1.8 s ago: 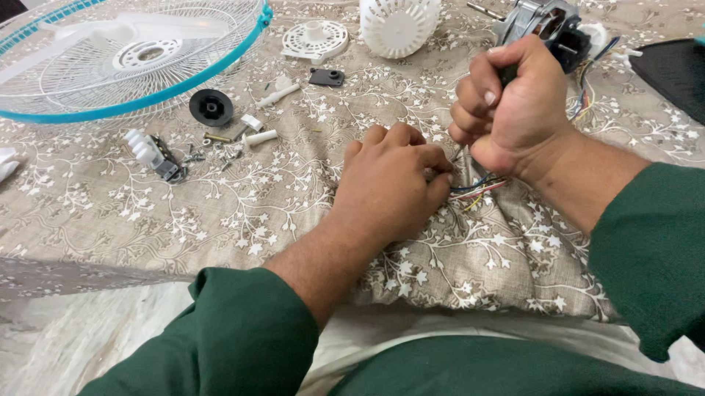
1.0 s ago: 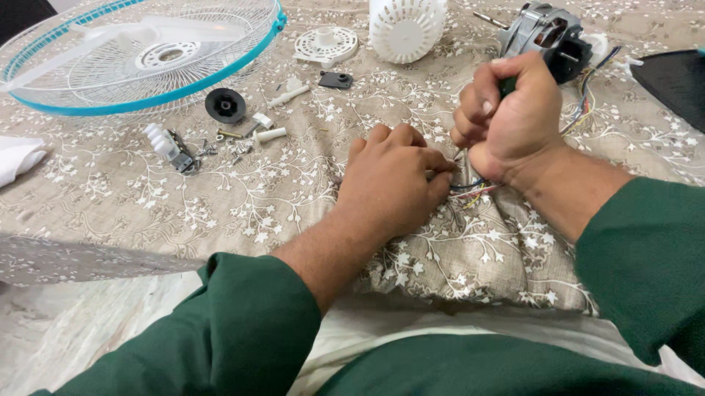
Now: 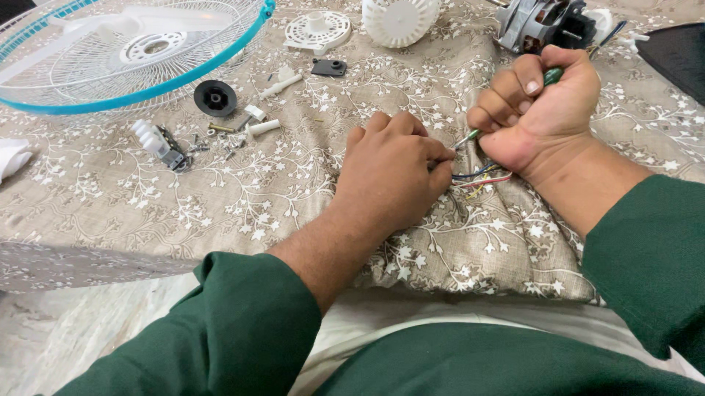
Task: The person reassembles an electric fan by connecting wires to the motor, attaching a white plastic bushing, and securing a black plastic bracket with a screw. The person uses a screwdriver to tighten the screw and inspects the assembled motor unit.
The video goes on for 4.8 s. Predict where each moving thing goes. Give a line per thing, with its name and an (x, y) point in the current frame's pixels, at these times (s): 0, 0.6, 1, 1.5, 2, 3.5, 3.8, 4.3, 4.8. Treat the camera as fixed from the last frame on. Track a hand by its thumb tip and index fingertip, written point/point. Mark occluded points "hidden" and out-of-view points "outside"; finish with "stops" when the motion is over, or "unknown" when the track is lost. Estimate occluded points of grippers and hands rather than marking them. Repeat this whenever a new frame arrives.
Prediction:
green-handled screwdriver: (511, 107) (509, 96) (488, 90) (489, 92) (514, 113) (512, 111) (508, 104) (453, 72) (500, 101)
bundle of coloured motor wires: (492, 175) (489, 174) (478, 177) (477, 177) (487, 180) (484, 181) (486, 179) (500, 170) (486, 173)
right hand: (547, 47)/(541, 91) (529, 39)/(526, 91) (485, 50)/(488, 98) (499, 43)/(497, 91) (556, 58)/(540, 96) (554, 52)/(535, 108) (534, 46)/(524, 103) (438, 30)/(459, 72) (525, 40)/(515, 91)

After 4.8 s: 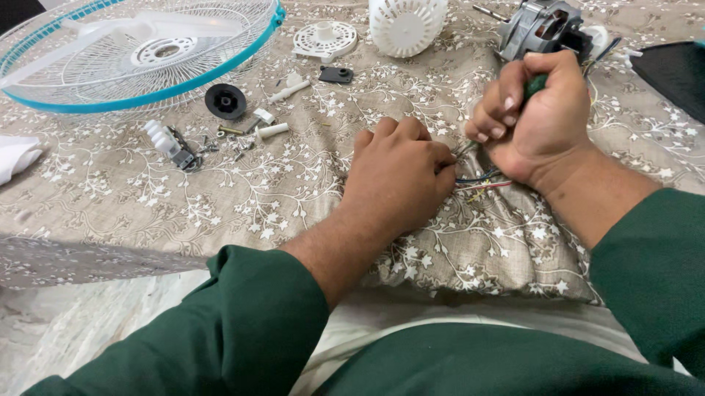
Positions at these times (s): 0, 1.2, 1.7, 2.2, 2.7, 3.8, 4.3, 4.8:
green-handled screwdriver: (507, 112) (518, 120) (490, 98) (510, 107) (527, 115) (519, 116) (505, 101) (475, 109)
bundle of coloured motor wires: (492, 180) (496, 185) (504, 178) (492, 183) (507, 178) (499, 183) (502, 181) (482, 186)
right hand: (532, 55)/(521, 103) (554, 67)/(537, 120) (492, 45)/(498, 94) (415, 74)/(431, 108) (574, 56)/(561, 99) (549, 60)/(539, 114) (514, 50)/(517, 99) (470, 70)/(477, 116)

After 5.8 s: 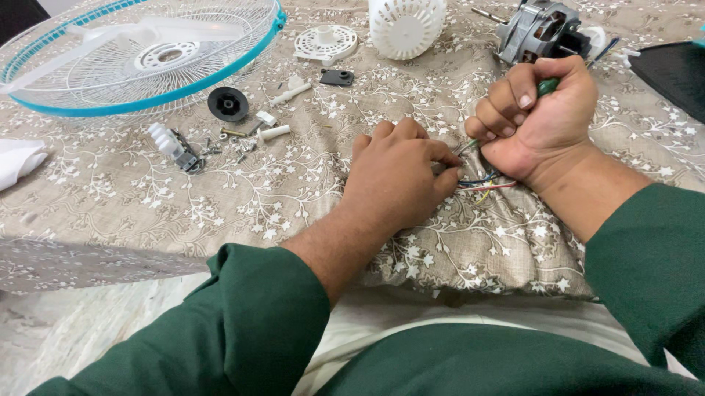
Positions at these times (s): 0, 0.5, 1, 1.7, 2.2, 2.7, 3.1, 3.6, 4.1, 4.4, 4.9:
green-handled screwdriver: (513, 114) (514, 113) (503, 98) (509, 105) (513, 109) (528, 141) (537, 133) hidden hidden hidden (693, 200)
bundle of coloured motor wires: (496, 181) (497, 180) (501, 179) (573, 124) (482, 188) (484, 193) (502, 191) (535, 168) (564, 148) (530, 172) (599, 124)
left hand: (458, 181)/(454, 167) (457, 179)/(453, 167) (454, 178)/(454, 169) (454, 182)/(446, 166) (458, 184)/(453, 172) (456, 184)/(447, 172) (458, 184)/(453, 171) (458, 171)/(441, 170) (450, 166)/(434, 157) (475, 150)/(464, 145) (506, 156)/(499, 146)
right hand: (544, 59)/(536, 103) (547, 58)/(540, 109) (512, 51)/(516, 97) (447, 58)/(456, 104) (535, 59)/(526, 102) (545, 109)/(534, 137) (592, 93)/(580, 117) (557, 125)/(544, 151) (559, 191)/(588, 192) (544, 157)/(554, 145) (521, 159)/(515, 152)

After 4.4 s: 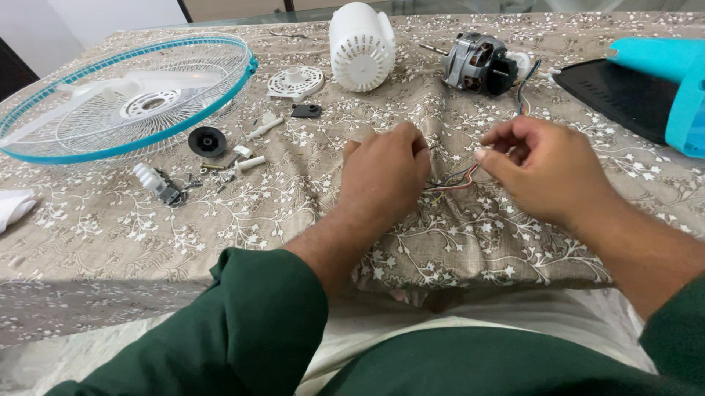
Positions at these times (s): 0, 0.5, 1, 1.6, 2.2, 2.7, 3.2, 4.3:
bundle of coloured motor wires: (471, 171) (515, 125) (514, 125) (489, 129) (488, 127) (482, 122) (480, 123) (430, 167)
left hand: (424, 156)/(415, 153) (447, 158)/(442, 151) (457, 163)/(451, 165) (449, 154)/(442, 173) (439, 153)/(436, 177) (424, 145)/(425, 163) (405, 120)/(410, 157) (312, 150)/(315, 148)
right hand: (481, 157)/(490, 147) (460, 159)/(457, 155) (466, 164)/(464, 162) (465, 161)/(467, 163) (454, 164)/(457, 168) (473, 154)/(472, 164) (468, 160)/(470, 159) (433, 168)/(442, 163)

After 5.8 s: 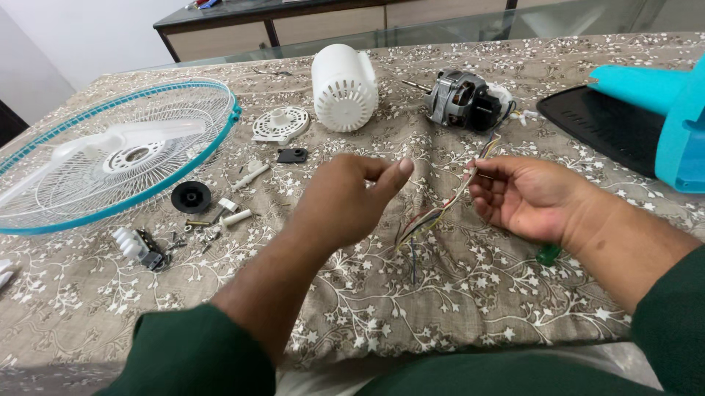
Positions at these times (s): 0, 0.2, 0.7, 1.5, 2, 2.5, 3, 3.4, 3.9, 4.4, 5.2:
bundle of coloured motor wires: (468, 178) (472, 173) (467, 173) (479, 179) (482, 187) (474, 186) (487, 176) (470, 184) (475, 177) (480, 180) (470, 187)
left hand: (409, 168)/(398, 185) (469, 164)/(439, 187) (472, 154)/(482, 173) (478, 199)/(483, 223) (489, 279)/(471, 323) (483, 160)/(480, 186) (486, 159)/(488, 176) (473, 164)/(485, 180) (477, 178)/(492, 195) (488, 192)/(504, 212) (466, 197)/(492, 218)
right hand: (482, 162)/(478, 170) (483, 161)/(476, 169) (467, 144)/(468, 162) (471, 143)/(470, 157) (478, 135)/(478, 153) (471, 132)/(472, 152) (464, 141)/(461, 169) (458, 143)/(463, 162) (460, 137)/(458, 154) stops

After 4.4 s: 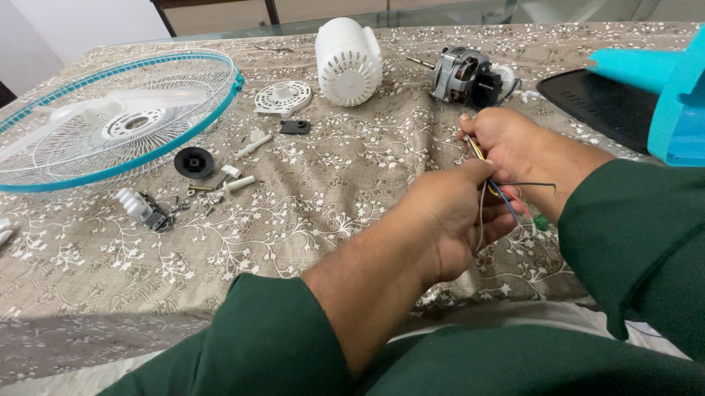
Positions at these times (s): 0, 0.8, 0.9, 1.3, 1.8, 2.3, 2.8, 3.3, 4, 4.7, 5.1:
bundle of coloured motor wires: (481, 157) (471, 163) (469, 162) (472, 156) (476, 155) (479, 158) (472, 151) (482, 160) (499, 140) (468, 101) (557, 105)
left hand: (489, 164)/(504, 182) (467, 169)/(492, 189) (471, 169)/(491, 184) (475, 156)/(500, 168) (483, 159)/(507, 173) (485, 167)/(512, 186) (460, 159)/(491, 171) (471, 152)/(491, 162) (478, 159)/(479, 163) (464, 92)/(473, 100) (465, 98)/(450, 27)
right hand: (463, 118)/(460, 135) (464, 117)/(464, 132) (462, 115)/(462, 131) (460, 116)/(455, 137) (464, 119)/(459, 143) (461, 108)/(456, 130) (487, 136)/(497, 109) (491, 177)/(484, 148) (538, 133)/(528, 142) (488, 146)/(489, 130) (562, 84)/(547, 103)

